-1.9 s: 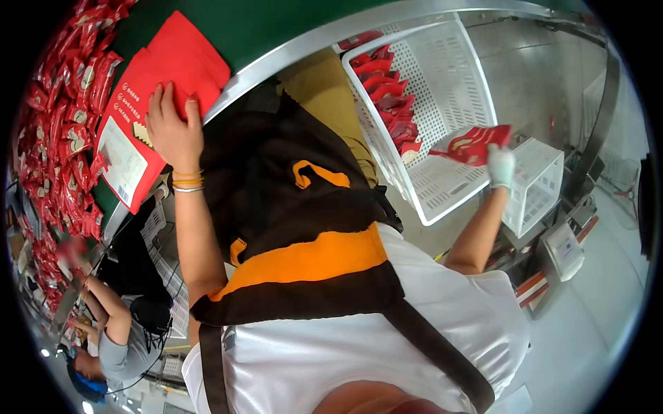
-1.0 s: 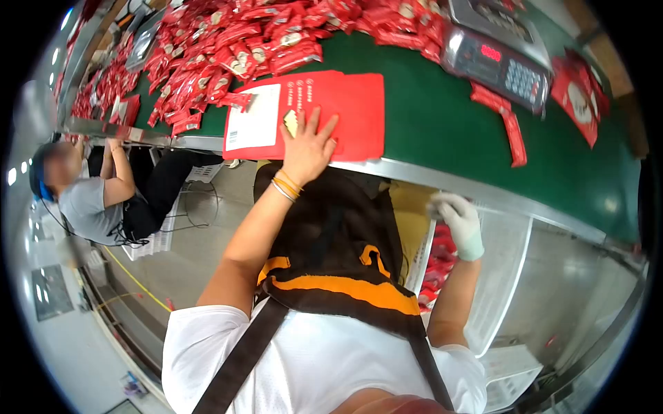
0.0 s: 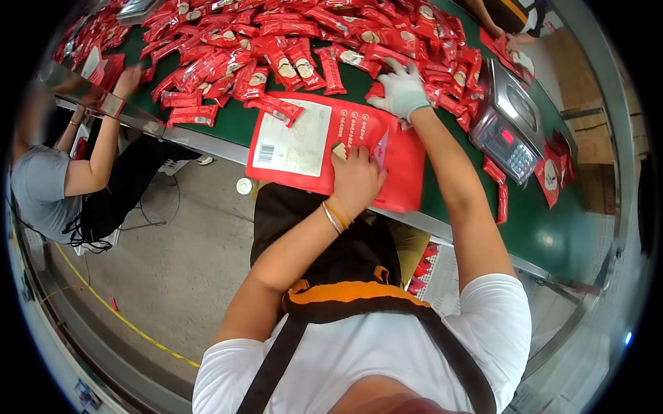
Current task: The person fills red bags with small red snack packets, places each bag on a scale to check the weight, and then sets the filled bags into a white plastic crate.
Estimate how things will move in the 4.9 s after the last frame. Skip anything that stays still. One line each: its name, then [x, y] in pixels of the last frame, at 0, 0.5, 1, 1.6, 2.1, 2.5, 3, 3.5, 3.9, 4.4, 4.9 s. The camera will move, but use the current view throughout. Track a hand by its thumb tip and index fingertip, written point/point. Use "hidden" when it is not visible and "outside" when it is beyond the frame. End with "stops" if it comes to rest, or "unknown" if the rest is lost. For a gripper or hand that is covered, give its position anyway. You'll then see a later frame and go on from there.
red bag: [319, 143] [315, 139] [317, 142] [340, 157] [363, 158] [369, 159] [363, 161] [348, 151] [350, 153] [349, 138] [348, 154]
red snack packet: [276, 108] [276, 108] [276, 108] [276, 108] [324, 100] [385, 99] [393, 97] [393, 97] [393, 97] hidden hidden
bunch of red snack packets: [392, 98] [430, 128] [431, 129] [411, 189] hidden hidden hidden hidden hidden hidden hidden
left hand: [382, 170]/[369, 160] [374, 149]/[365, 137] [377, 154]/[370, 154] [406, 177]/[402, 175] [320, 101]/[326, 81] [378, 95]/[382, 82] [367, 128]/[365, 122] [345, 127]/[346, 99] [346, 132]/[347, 106] [357, 144]/[348, 109] [343, 136]/[345, 114]
right hand: [373, 99]/[386, 79] [442, 146]/[448, 122] [431, 146]/[435, 124] [410, 195]/[403, 176] [381, 177]/[374, 159] [382, 178]/[376, 161] [374, 180]/[370, 162] [357, 168]/[355, 151] [423, 131]/[419, 131] [213, 110]/[204, 92] [319, 70]/[307, 58]

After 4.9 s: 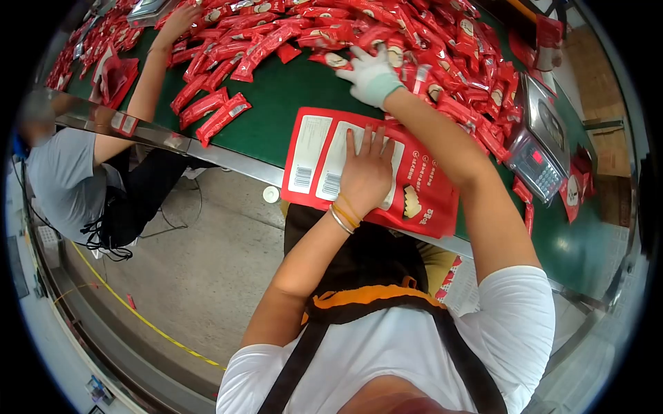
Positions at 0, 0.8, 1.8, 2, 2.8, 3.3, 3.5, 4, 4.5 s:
bunch of red snack packets: [392, 57] [443, 85] [495, 172] [481, 207] [453, 214] hidden hidden hidden hidden
bunch of red snack packets: hidden hidden hidden hidden hidden [487, 153] [487, 153] [470, 151] [473, 208]
left hand: [386, 162]/[389, 138] [390, 160]/[392, 138] [391, 159]/[392, 138] [393, 158]/[391, 136] [397, 163]/[396, 135] [398, 164]/[402, 132] [397, 164]/[399, 135] [397, 162]/[398, 138] [395, 157]/[394, 133]
right hand: [357, 84]/[344, 70] [439, 93]/[449, 70] [486, 185]/[505, 155] [485, 212]/[501, 195] [465, 225]/[457, 198] [400, 182]/[392, 176] [472, 179]/[464, 168] [475, 158]/[469, 135] [473, 216]/[490, 194]

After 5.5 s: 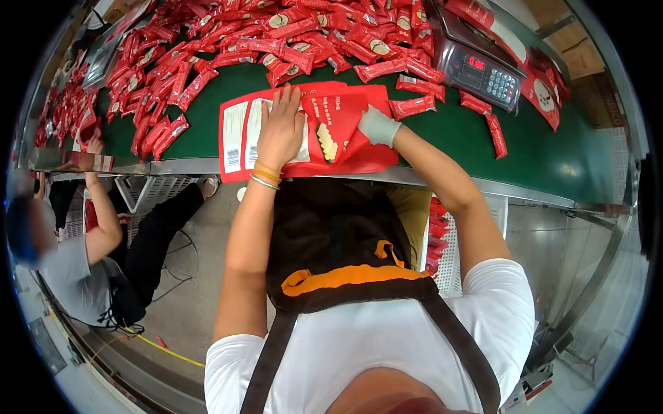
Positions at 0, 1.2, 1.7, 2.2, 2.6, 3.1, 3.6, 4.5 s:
red bag: [314, 128] [313, 135] [310, 134] [312, 134] [343, 101] [498, 44] [495, 47] [500, 45]
red snack packet: [412, 107] [389, 148] hidden hidden hidden hidden hidden hidden
left hand: [300, 111]/[294, 88] [305, 114]/[301, 90] [314, 119]/[305, 91] [327, 108]/[321, 99] [353, 73]/[348, 58] [352, 143]/[344, 119] [352, 142]/[344, 123] [354, 141]/[345, 124]
right hand: [370, 131]/[365, 124] [377, 133]/[375, 123] [331, 140]/[323, 128] [366, 124]/[362, 109] [390, 92]/[399, 92] [497, 67]/[510, 72] [473, 134]/[464, 140] [520, 72]/[500, 75]

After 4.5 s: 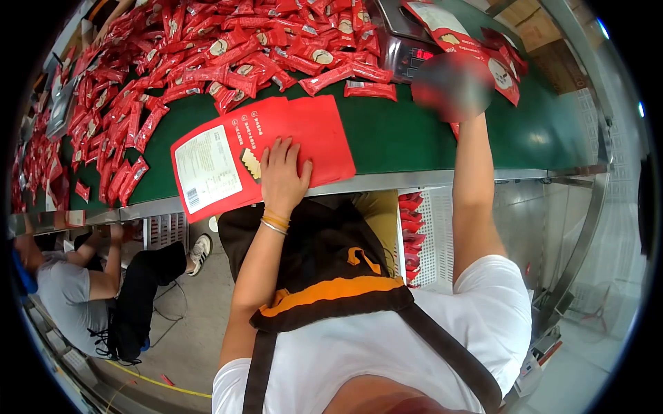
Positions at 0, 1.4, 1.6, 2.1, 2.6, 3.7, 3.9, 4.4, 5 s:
red bag: [448, 33] [265, 166] [275, 160] [277, 167] stops
red snack packet: [429, 96] [429, 96] [429, 96] [429, 96] [429, 96] [429, 96] [429, 96] [422, 93] [436, 144]
red snack packet: [455, 130] [455, 130] [455, 130] [455, 130] [455, 130] [449, 114] [453, 123] [452, 126] [449, 130]
left hand: [307, 158]/[296, 143] [240, 161]/[225, 134] [255, 157]/[243, 132] [264, 161]/[255, 134] stops
right hand: [471, 56]/[451, 63] [328, 156]/[330, 147] [337, 136]/[341, 132] [322, 152]/[314, 147] [342, 140]/[329, 125] [444, 119]/[455, 107] [452, 127]/[461, 115] [429, 96]/[432, 84] [447, 141]/[452, 131]

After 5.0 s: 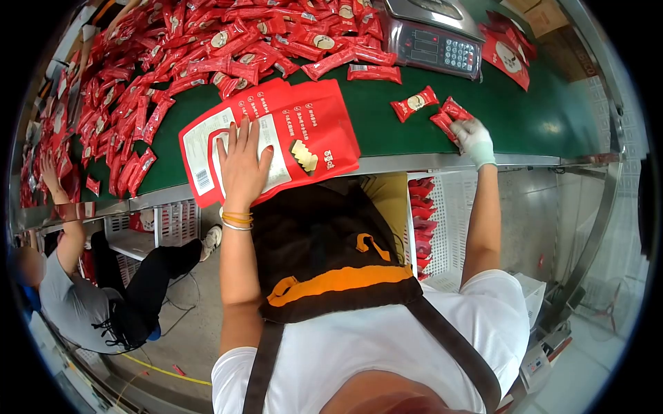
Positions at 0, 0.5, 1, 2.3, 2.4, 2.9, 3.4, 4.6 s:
red bag: [283, 148] [281, 149] [278, 148] outside [429, 10] [445, 13] [445, 13] [472, 13]
red snack packet: [444, 126] [398, 125] hidden hidden hidden hidden hidden hidden
red snack packet: [457, 112] [403, 112] [447, 128] stops
right hand: [455, 124]/[460, 114] [412, 134]/[414, 112] [279, 129]/[274, 126] [412, 20]/[417, 12] [441, 16]/[440, 18] [484, 101]/[473, 107] [485, 109]/[478, 111] [494, 24]/[493, 22]

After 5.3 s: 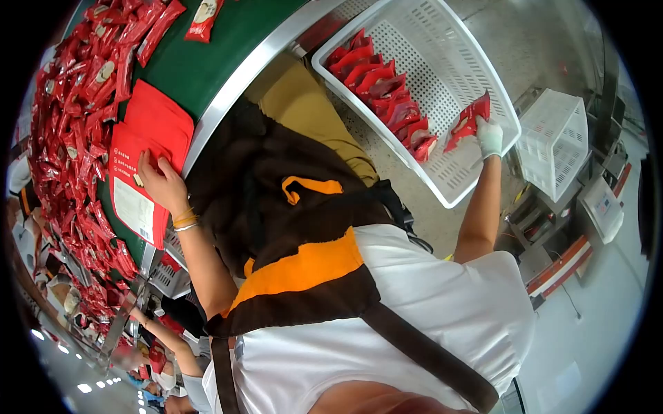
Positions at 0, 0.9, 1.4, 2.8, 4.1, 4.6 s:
red bag: [468, 121] [398, 81] [311, 51] hidden hidden hidden
red snack packet: [205, 14] [205, 14] [205, 14] [137, 59] [170, 64] [149, 142]
red snack packet: outside outside outside [168, 55] [186, 51] [160, 131]
left hand: [158, 153]/[146, 148] [159, 158]/[146, 148] [161, 157]/[141, 148] [179, 151]/[165, 137] [148, 143]/[152, 144] [143, 153]/[148, 147]
right hand: [475, 111]/[479, 114] [373, 31]/[370, 30] outside [180, 59]/[154, 44] [200, 61]/[168, 46] [167, 130]/[139, 137]

